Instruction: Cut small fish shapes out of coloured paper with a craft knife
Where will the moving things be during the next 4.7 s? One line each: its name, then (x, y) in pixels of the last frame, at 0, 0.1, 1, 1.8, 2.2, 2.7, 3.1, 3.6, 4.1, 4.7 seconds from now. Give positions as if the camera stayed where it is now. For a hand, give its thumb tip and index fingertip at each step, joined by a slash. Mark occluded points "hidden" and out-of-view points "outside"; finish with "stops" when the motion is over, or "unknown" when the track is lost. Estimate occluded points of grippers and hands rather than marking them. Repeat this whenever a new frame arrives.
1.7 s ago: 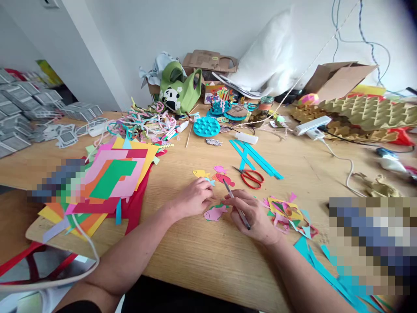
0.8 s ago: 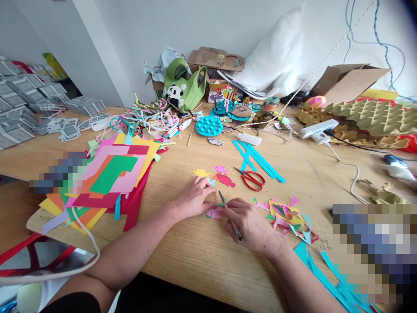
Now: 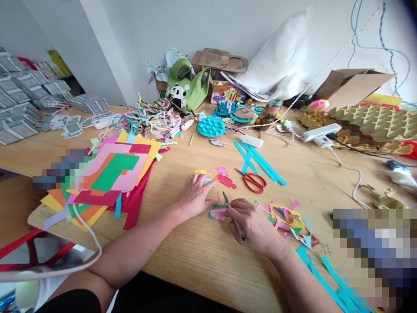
grey pen-like craft knife: (234, 216) (235, 215) (237, 210) (236, 199) (237, 198) (267, 187) (260, 194) (255, 198) stops
light pink paper fish: (219, 213) (220, 213) (223, 205) (222, 196) (221, 197) (228, 200) stops
green paper fish: (214, 211) (214, 211) (206, 194) (209, 190) stops
left hand: (217, 203)/(218, 184) (217, 202)/(217, 183) (203, 185)/(206, 173) (214, 212)/(227, 213) (208, 204)/(222, 205) (214, 215)/(229, 210) (216, 215)/(233, 209) (214, 214)/(231, 210) stops
right hand: (234, 219)/(230, 226) (234, 219)/(230, 225) (236, 213)/(227, 214) (237, 205)/(223, 196) (236, 203)/(224, 195) (268, 186)/(255, 177) (252, 188)/(250, 190) (247, 191)/(251, 200) (244, 191)/(249, 201) (244, 192)/(247, 201)

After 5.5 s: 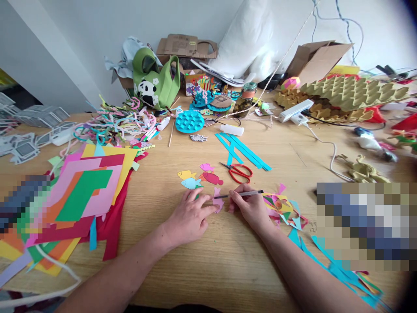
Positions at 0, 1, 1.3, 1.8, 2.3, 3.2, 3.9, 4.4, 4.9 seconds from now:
grey pen-like craft knife: (238, 195) (238, 194) (238, 194) (238, 195) (238, 195) (247, 193) stops
left hand: (203, 217)/(220, 210) (203, 217)/(220, 210) (203, 217)/(220, 210) (202, 217)/(220, 210) (203, 217)/(220, 210) (203, 218)/(221, 210) (213, 217)/(226, 207) stops
right hand: (228, 189)/(235, 197) (229, 189)/(235, 197) (228, 190)/(235, 197) (228, 190)/(235, 198) (228, 190)/(234, 198) (236, 190)/(243, 197) stops

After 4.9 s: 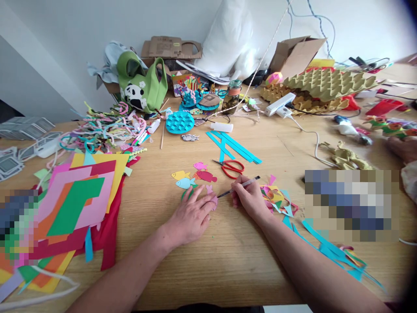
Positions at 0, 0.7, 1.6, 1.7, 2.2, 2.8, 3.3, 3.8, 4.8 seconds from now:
grey pen-like craft knife: (238, 187) (239, 187) (238, 187) (238, 187) (243, 186) (226, 193) (229, 195) (230, 195) (225, 196)
light pink paper fish: (212, 197) (212, 197) (212, 197) (212, 197) (212, 197) (211, 198) (207, 194) (203, 193) (203, 193)
left hand: (209, 214)/(220, 203) (209, 214)/(219, 204) (208, 215)/(219, 205) (208, 215)/(219, 205) (208, 215)/(218, 205) (208, 214)/(215, 206) (199, 204)/(204, 200) (168, 181)/(174, 173) (180, 190)/(191, 185)
right hand: (231, 186)/(236, 190) (231, 186)/(236, 190) (231, 188)/(236, 191) (231, 188)/(236, 191) (234, 182)/(240, 189) (219, 197)/(208, 192) (223, 196)/(215, 199) (223, 195)/(214, 195) (220, 199)/(209, 196)

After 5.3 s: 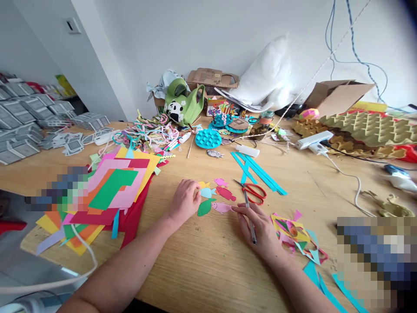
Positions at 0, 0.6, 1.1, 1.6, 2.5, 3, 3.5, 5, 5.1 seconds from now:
grey pen-like craft knife: (250, 217) (250, 216) (239, 214) (228, 202) (224, 188) (221, 200) (227, 207) (211, 184) (210, 181)
light pink paper fish: (222, 208) (222, 208) (222, 208) (218, 205) (212, 195) (211, 194) (212, 196) hidden hidden
green paper fish: (205, 208) (207, 205) (204, 196) (204, 194) (199, 193) (194, 190) stops
red paper fish: (225, 193) (225, 193) (225, 193) (221, 187) (215, 185) (217, 183) (217, 183) hidden hidden
left hand: (196, 193)/(201, 192) (212, 212)/(209, 191) (203, 197)/(205, 188) (206, 199)/(205, 189) (196, 192)/(201, 186) (196, 196)/(200, 201) (192, 194)/(199, 191) (183, 186)/(187, 170) (182, 186)/(186, 170)
right hand: (240, 215)/(232, 211) (241, 214)/(232, 210) (228, 218)/(223, 202) (223, 206)/(217, 194) (213, 193)/(213, 183) (213, 202)/(208, 195) (220, 206)/(212, 201) (202, 193)/(203, 177) (200, 191)/(202, 175)

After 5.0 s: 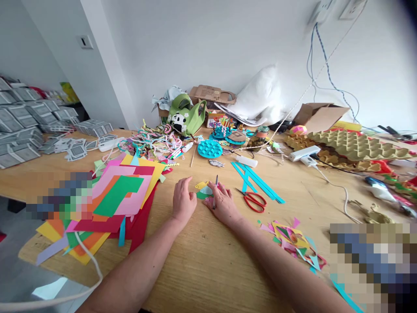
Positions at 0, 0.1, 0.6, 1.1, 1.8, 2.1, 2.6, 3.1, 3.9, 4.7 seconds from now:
grey pen-like craft knife: (215, 192) (213, 190) (210, 179) (229, 180) (223, 177) (221, 179) (227, 175) (223, 180) stops
red-handled scissors: (252, 200) (252, 200) (252, 200) (252, 200) (252, 200) (252, 200) (252, 200) (252, 200) (232, 181) (229, 179)
light pink paper fish: hidden hidden hidden (211, 192) (209, 188) (210, 185) stops
green paper fish: (202, 196) (202, 196) (201, 189) (209, 184) hidden hidden hidden hidden hidden hidden
light blue paper fish: (207, 190) (207, 190) (201, 184) (202, 179) stops
yellow paper fish: (201, 185) (201, 185) (198, 180) (198, 175) stops
red paper fish: hidden hidden hidden (217, 183) (214, 179) (211, 176) stops
right hand: (206, 200)/(207, 185) (205, 199)/(206, 184) (200, 187)/(203, 177) (216, 189)/(219, 177) (213, 185)/(214, 176) (211, 185)/(213, 179) (225, 180)/(222, 176) (247, 191)/(247, 188) (232, 181)/(236, 181) (209, 215)/(206, 213)

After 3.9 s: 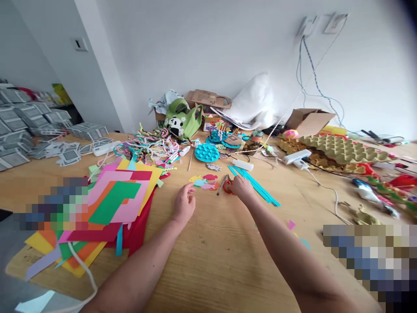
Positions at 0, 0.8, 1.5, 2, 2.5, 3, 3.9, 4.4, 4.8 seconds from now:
left hand: (188, 198)/(193, 185) (189, 199)/(194, 184) (196, 202)/(202, 189) (211, 210)/(213, 197) (123, 207)/(119, 196) (119, 210)/(113, 194) (107, 201)/(91, 192) (108, 202)/(93, 190) (104, 200)/(95, 186)
right hand: (228, 184)/(232, 185) (207, 220)/(204, 218) (209, 221)/(206, 219) (212, 220)/(210, 219) (211, 220)/(210, 219) (211, 220)/(209, 220) (150, 203)/(154, 200) (141, 204)/(144, 200) (144, 201)/(146, 197)

